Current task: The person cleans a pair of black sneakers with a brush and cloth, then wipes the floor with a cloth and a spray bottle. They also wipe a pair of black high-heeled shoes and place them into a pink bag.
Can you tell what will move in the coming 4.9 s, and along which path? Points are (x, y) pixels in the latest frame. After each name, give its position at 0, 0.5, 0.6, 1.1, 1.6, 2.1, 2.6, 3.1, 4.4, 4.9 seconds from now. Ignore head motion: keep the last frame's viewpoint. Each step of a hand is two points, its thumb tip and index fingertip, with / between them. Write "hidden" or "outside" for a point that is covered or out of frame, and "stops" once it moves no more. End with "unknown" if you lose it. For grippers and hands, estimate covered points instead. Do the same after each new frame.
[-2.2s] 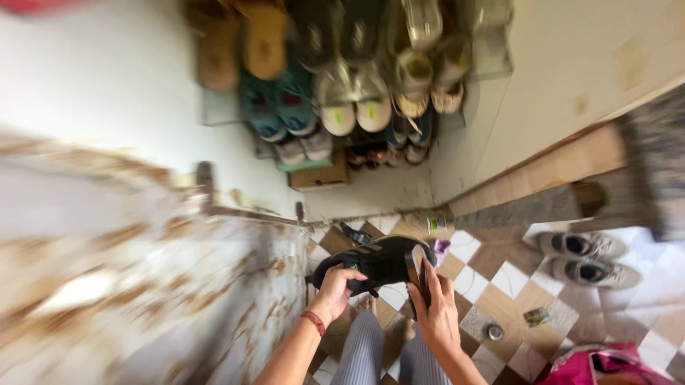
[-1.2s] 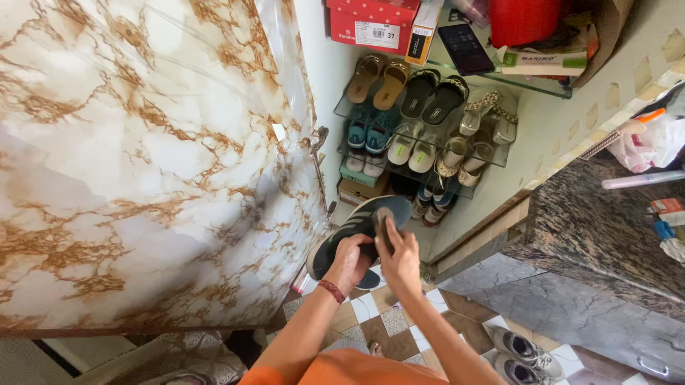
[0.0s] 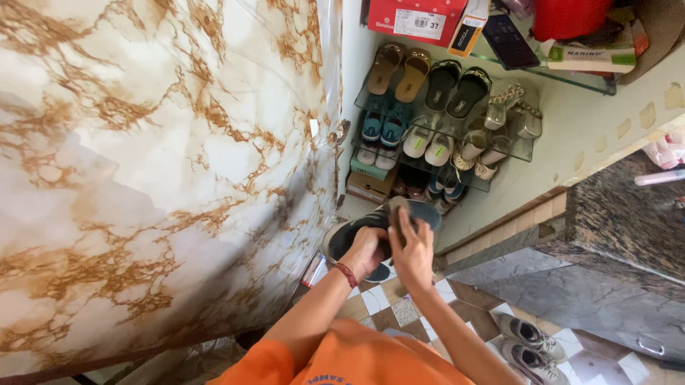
black sneaker with white stripes: (375, 229) (392, 208) (389, 209) (383, 210) (376, 191) (378, 198) (372, 201) (403, 213) (381, 204) (382, 235)
wooden shoe brush: (400, 219) (409, 211) (415, 204) (456, 191) (430, 193) (430, 193) (446, 221) (456, 196) (415, 250) (434, 235)
left hand: (390, 235)/(395, 236) (382, 206)/(389, 205) (384, 205)/(391, 205) (383, 211)/(387, 212) (390, 209)/(388, 197) (386, 217)/(386, 206) (378, 212)/(375, 203) (382, 216)/(398, 215) (363, 209)/(373, 203) (394, 244)/(394, 240)
right hand: (400, 228)/(412, 208) (410, 221)/(421, 197) (410, 211)/(417, 188) (447, 200)/(463, 182) (429, 207)/(429, 177) (426, 205)/(428, 177) (446, 231)/(458, 205) (442, 201)/(461, 185) (411, 262)/(424, 242) (426, 240)/(435, 222)

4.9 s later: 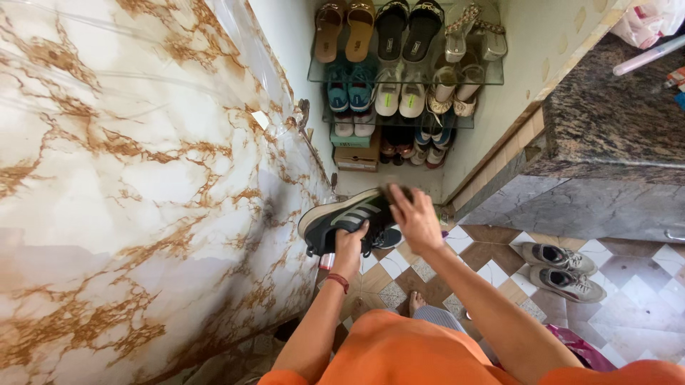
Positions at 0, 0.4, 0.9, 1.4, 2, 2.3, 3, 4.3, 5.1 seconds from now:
black sneaker with white stripes: (351, 220) (347, 212) (348, 218) (344, 217) (341, 205) (347, 215) (354, 250) (361, 245) (378, 261)
wooden shoe brush: (397, 198) (361, 198) (349, 193) (355, 200) (365, 201) (417, 241) (410, 273) (413, 290) (413, 290)
left hand: (366, 223)/(365, 219) (376, 225)/(375, 226) (380, 232)/(377, 215) (374, 236)/(374, 224) (355, 228)/(360, 227) (355, 224)/(352, 219) (346, 244)/(346, 244) (351, 244)/(355, 244) (371, 267)/(374, 268)
right hand: (391, 205)/(392, 184) (366, 220)/(364, 196) (357, 216)/(358, 192) (363, 224)/(362, 201) (368, 221)/(377, 196) (412, 241)/(427, 224) (405, 274)/(421, 269) (360, 285)/(363, 278) (388, 287)/(393, 280)

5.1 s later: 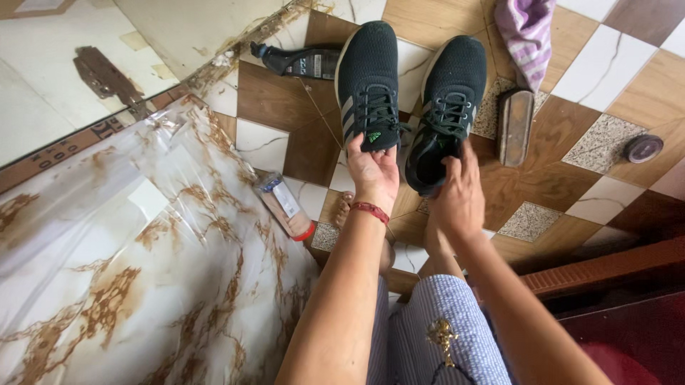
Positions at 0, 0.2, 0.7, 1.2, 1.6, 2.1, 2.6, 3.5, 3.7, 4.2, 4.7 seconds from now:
black sneaker with white stripes: (370, 96) (381, 102) (397, 84) (403, 65) (392, 129) hidden hidden hidden hidden hidden hidden
black sneaker with white stripes: (446, 112) (469, 112) (488, 97) (522, 123) (542, 245) hidden hidden hidden hidden hidden hidden
left hand: (358, 131)/(370, 124) (371, 157)/(367, 162) (393, 156)/(378, 140) (383, 147)/(373, 118) (376, 188)/(363, 171) unknown
right hand: (439, 177)/(449, 151) (420, 184)/(449, 165) (422, 173)/(440, 175) (450, 177)/(459, 178) (439, 219)/(465, 211) unknown

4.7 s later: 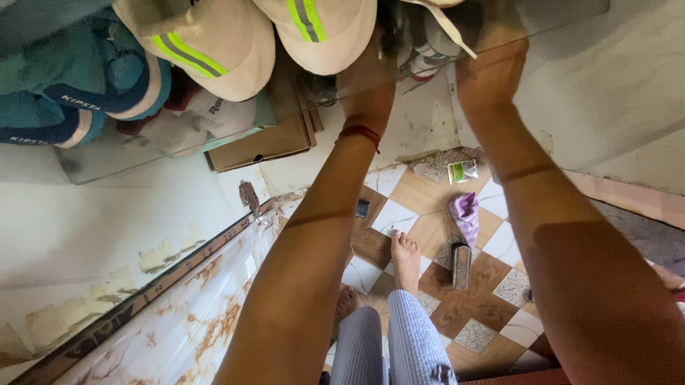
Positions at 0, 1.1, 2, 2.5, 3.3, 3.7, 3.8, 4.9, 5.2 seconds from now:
black sneaker with white stripes: (466, 21) (449, 37) hidden hidden hidden hidden hidden hidden hidden
grey sneaker with orange trim: outside outside outside outside outside outside outside (598, 242) (622, 291)
grey sneaker with orange trim: (674, 224) (674, 224) (674, 224) (674, 224) (674, 224) (674, 224) (674, 224) (592, 276) (613, 310)
pink plastic bag: (663, 322) (663, 322) (663, 322) (663, 322) outside outside outside outside outside
left hand: (388, 46)/(378, 27) (393, 100)/(357, 66) outside outside outside outside outside (643, 302)/(643, 284) outside/(680, 365)
right hand: (473, 33)/(480, 17) (467, 95)/(485, 38) outside outside outside outside outside (637, 336)/(657, 327) outside

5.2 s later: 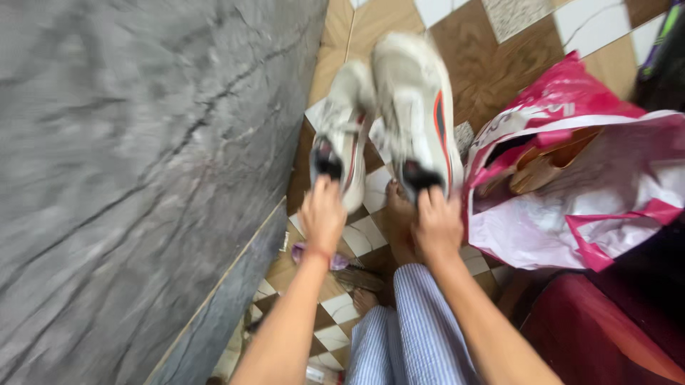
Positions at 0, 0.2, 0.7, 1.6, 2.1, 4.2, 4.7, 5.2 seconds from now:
grey sneaker with orange trim: (341, 134) (347, 156) (364, 167) (585, 105) (624, 224) hidden hidden hidden
grey sneaker with orange trim: (417, 115) (435, 151) (608, 166) hidden hidden hidden hidden hidden
pink plastic bag: (573, 171) (573, 171) (573, 171) (573, 171) (572, 77) hidden hidden outside
left hand: (333, 194)/(338, 191) (340, 261)/(344, 248) (376, 376)/(375, 361) outside (634, 163)/(606, 124) unknown
right hand: (421, 210)/(421, 191) (448, 268)/(449, 265) outside outside outside (444, 56)/(450, 60) (432, 246)/(403, 224) outside

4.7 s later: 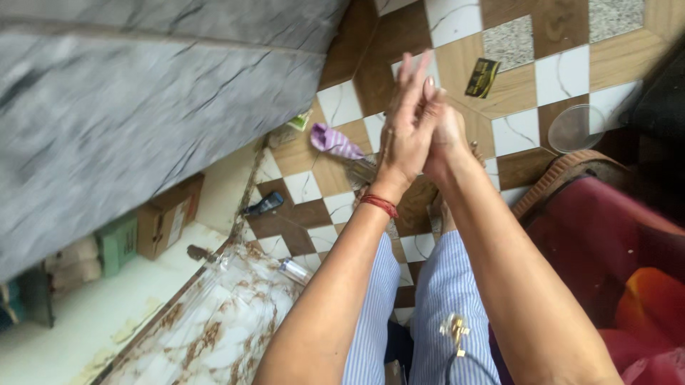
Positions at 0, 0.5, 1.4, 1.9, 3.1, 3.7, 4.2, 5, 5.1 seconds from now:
small white fragment: hidden hidden hidden hidden hidden (214, 190) (207, 247) stops
left hand: (434, 99)/(419, 60) (255, 259)/(333, 213) (208, 237)/(212, 232) (229, 187)/(229, 188) (199, 253)/(195, 249) (201, 249)/(198, 242) (204, 246)/(200, 242) stops
right hand: (434, 80)/(404, 79) (313, 274)/(330, 218) (220, 216)/(217, 205) (245, 107)/(241, 92) (207, 190)/(203, 190) (204, 186)/(202, 186) (191, 229)/(193, 229) (205, 187)/(205, 187) (197, 200)/(198, 200)

